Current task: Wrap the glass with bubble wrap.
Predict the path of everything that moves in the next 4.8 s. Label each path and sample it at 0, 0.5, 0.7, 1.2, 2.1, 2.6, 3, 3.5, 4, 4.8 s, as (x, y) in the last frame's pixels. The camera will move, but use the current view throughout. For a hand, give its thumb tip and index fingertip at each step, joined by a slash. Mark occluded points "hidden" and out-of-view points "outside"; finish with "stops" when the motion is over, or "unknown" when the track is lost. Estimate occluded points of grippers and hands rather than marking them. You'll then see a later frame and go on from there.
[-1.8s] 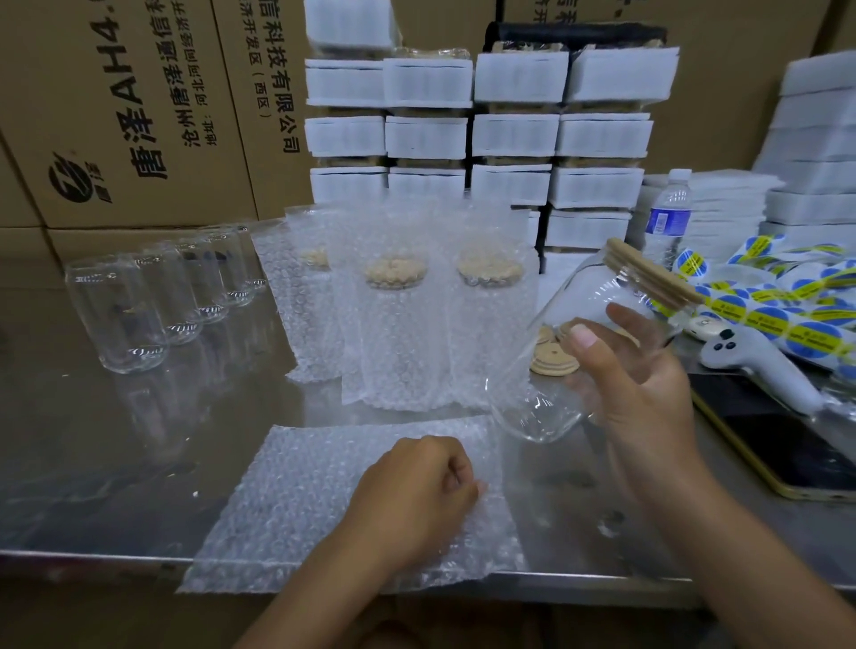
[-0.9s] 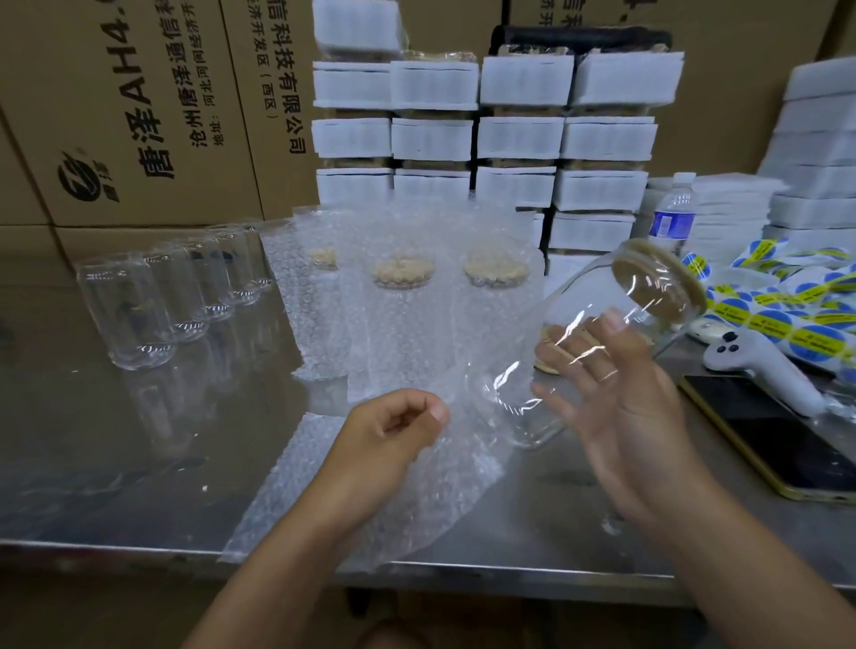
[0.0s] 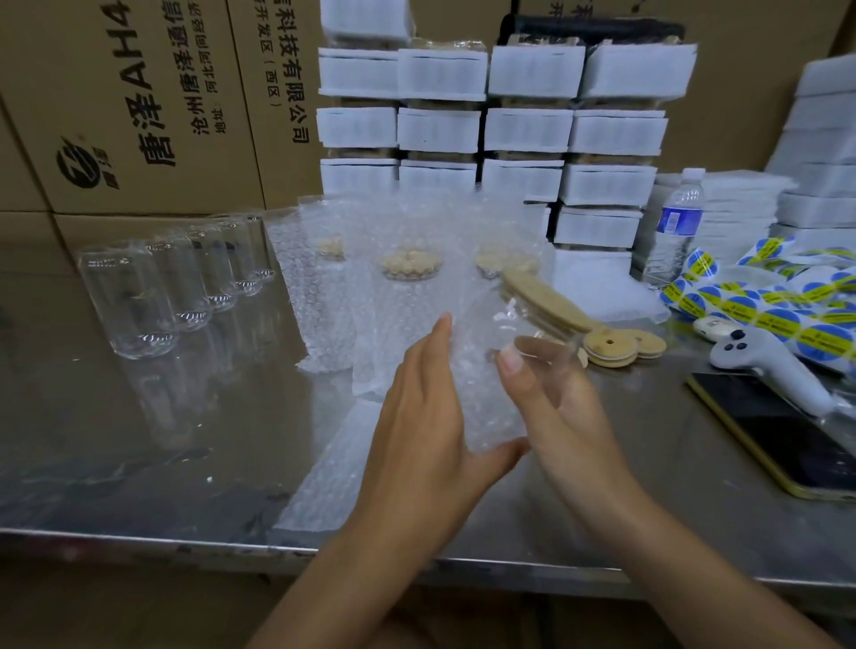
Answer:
clear glass with wooden lid: (515, 361) (446, 361) (431, 361) (385, 365) (305, 326) (317, 316) (328, 319) stops
bubble wrap bag: (435, 428) (440, 401) (435, 388) (377, 365) (299, 306) (309, 299) (321, 303) (323, 307) (323, 309) (317, 306)
left hand: (542, 439)/(454, 302) (495, 364)/(435, 292) (464, 323)/(425, 276) (405, 268)/(364, 219) (321, 366)/(311, 304) (319, 360)/(307, 306) (329, 363)/(325, 327) (316, 359)/(317, 323) (323, 366)/(311, 321) (160, 312)/(76, 301)
right hand: (514, 365)/(504, 332) (471, 402)/(479, 310) (446, 403)/(516, 277) (355, 351)/(452, 237) unknown

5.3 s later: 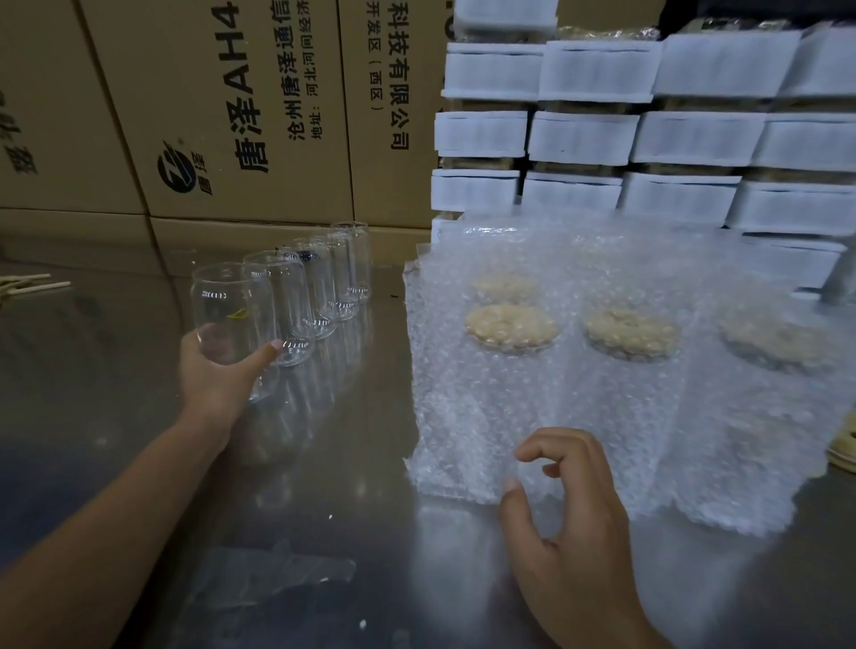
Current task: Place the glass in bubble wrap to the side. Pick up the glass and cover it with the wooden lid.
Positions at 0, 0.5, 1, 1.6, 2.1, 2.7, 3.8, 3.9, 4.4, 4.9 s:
clear glass: (235, 332) (308, 381) outside outside outside outside outside outside outside outside
round wooden lid: outside outside outside outside (855, 436) (855, 443) outside outside outside outside
left hand: (277, 338)/(218, 322) (377, 394)/(326, 314) outside/(671, 488) outside/(772, 515) outside/(794, 536) outside/(777, 525) outside/(805, 538) outside/(803, 540) outside/(804, 537) outside/(813, 540)
right hand: (509, 475)/(510, 451) (509, 474)/(518, 462) (796, 494)/(775, 471) (838, 528)/(848, 509) outside (823, 445)/outside outside outside outside outside/(844, 419)

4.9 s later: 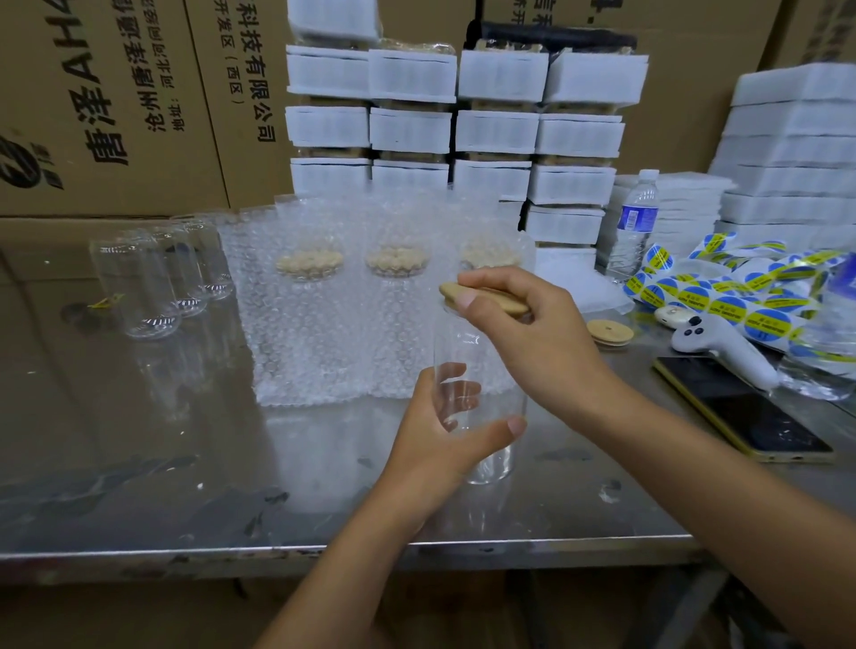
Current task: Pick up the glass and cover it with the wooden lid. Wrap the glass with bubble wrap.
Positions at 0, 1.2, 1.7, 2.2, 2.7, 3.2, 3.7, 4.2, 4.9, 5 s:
clear glass: (479, 388) (479, 394) (468, 397) hidden hidden hidden (473, 390) (395, 361) (347, 317) (364, 313)
round wooden lid: (483, 298) (485, 307) (470, 313) hidden hidden hidden (473, 306) (386, 264) (325, 196) (341, 193)
bubble wrap bag: (578, 278) (578, 278) (578, 278) (578, 278) (576, 277) (574, 275) (570, 271) (684, 119) (474, 417) (469, 415)
left hand: (524, 422)/(475, 363) (525, 425)/(474, 359) (513, 445)/(458, 367) unknown
right hand: (451, 288)/(450, 277) (456, 324)/(478, 274) (563, 306)/(565, 303) unknown

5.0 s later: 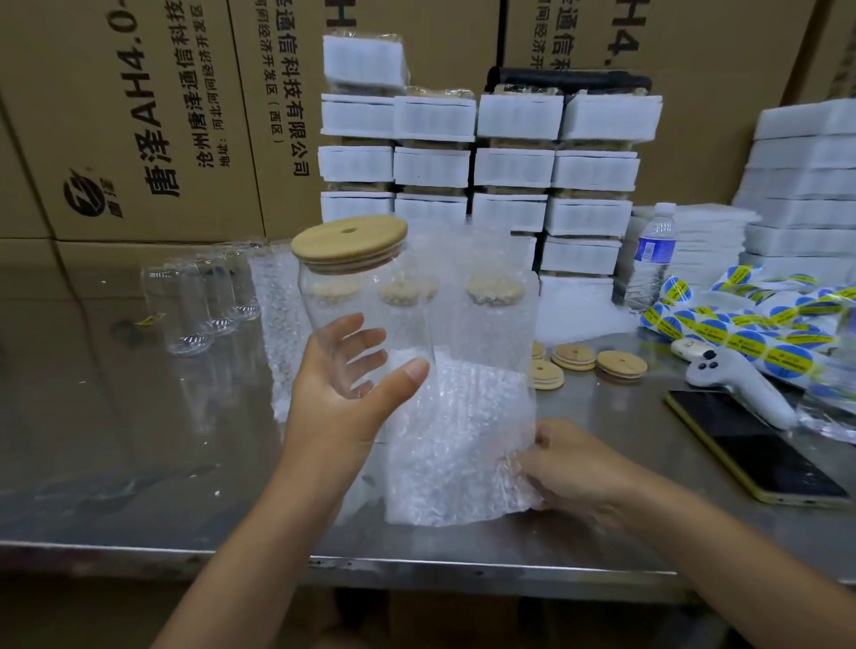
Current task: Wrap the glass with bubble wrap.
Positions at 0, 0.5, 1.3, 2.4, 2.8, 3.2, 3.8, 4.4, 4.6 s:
clear glass: (368, 341) (442, 373) (585, 359) (587, 344) (564, 323) (498, 320) (418, 340) (428, 339) (431, 344)
round wooden lid: (349, 238) (433, 278) (602, 275) (619, 258) (604, 236) (528, 236) (408, 255) (419, 248) (426, 252)
bubble wrap bag: (461, 439) (473, 457) (460, 447) (467, 426) (477, 399) (469, 395) (457, 424) (441, 389) (435, 381)
left hand: (420, 370)/(371, 312) (490, 399)/(440, 346) (537, 458)/(505, 397) (469, 386)/(476, 401) (547, 477)/(474, 330) (530, 406)/(431, 283) (467, 329)/(421, 294) (440, 267)/(381, 202) (428, 253)/(420, 241)
right hand: (495, 463)/(483, 464) (523, 427)/(523, 395) (529, 367)/(575, 311) (551, 356)/(567, 300) (521, 328)/(548, 287) (485, 319)/(491, 290) (473, 307)/(445, 291) (453, 311)/(494, 250) (441, 290)/(439, 286)

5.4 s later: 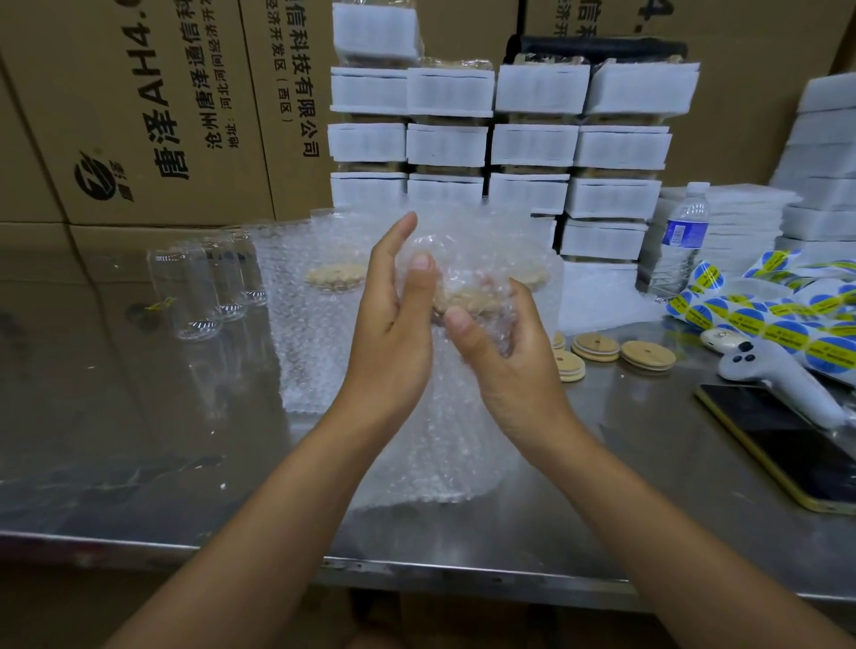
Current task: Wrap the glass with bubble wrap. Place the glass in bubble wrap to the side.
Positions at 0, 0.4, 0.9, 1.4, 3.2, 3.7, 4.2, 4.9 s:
clear glass: (457, 375) (445, 391) (444, 375) (322, 356) hidden hidden (348, 261) (348, 261)
round wooden lid: (471, 302) (462, 318) (462, 298) (320, 264) hidden hidden (339, 225) (339, 225)
bubble wrap bag: (452, 368) (441, 364) (438, 352) (309, 337) hidden hidden (338, 241) (338, 241)
left hand: (424, 251)/(429, 211) (427, 281)/(383, 229) (458, 413)/(428, 320) (304, 397)/(310, 332) unknown
right hand: (434, 304)/(463, 271) (419, 341)/(466, 281) (424, 311)/(457, 269) (426, 297)/(430, 267) unknown

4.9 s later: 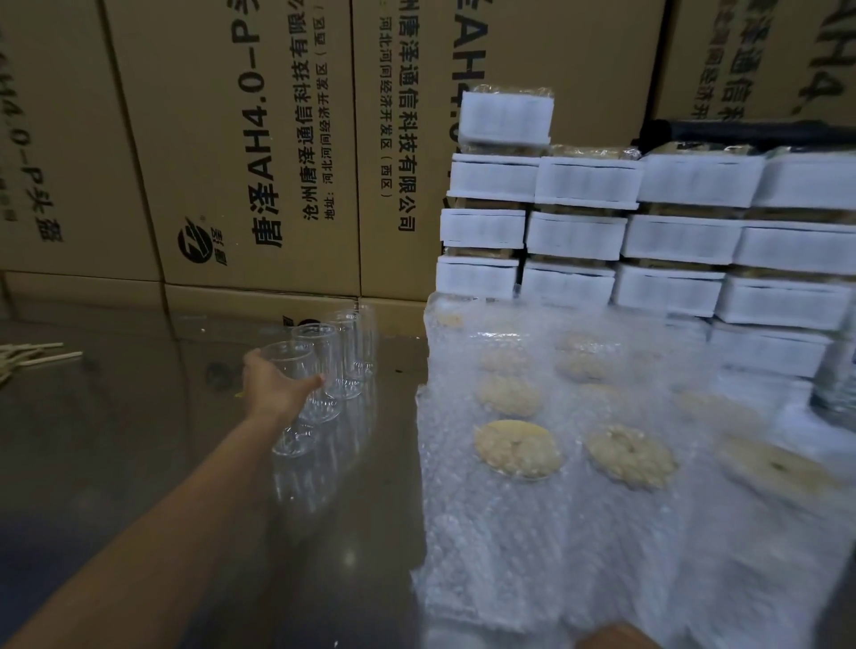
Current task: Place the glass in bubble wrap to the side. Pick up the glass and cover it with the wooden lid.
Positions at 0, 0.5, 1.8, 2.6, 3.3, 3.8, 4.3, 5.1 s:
round wooden lid: (844, 588) (844, 588) (844, 588) (789, 553) outside outside outside outside

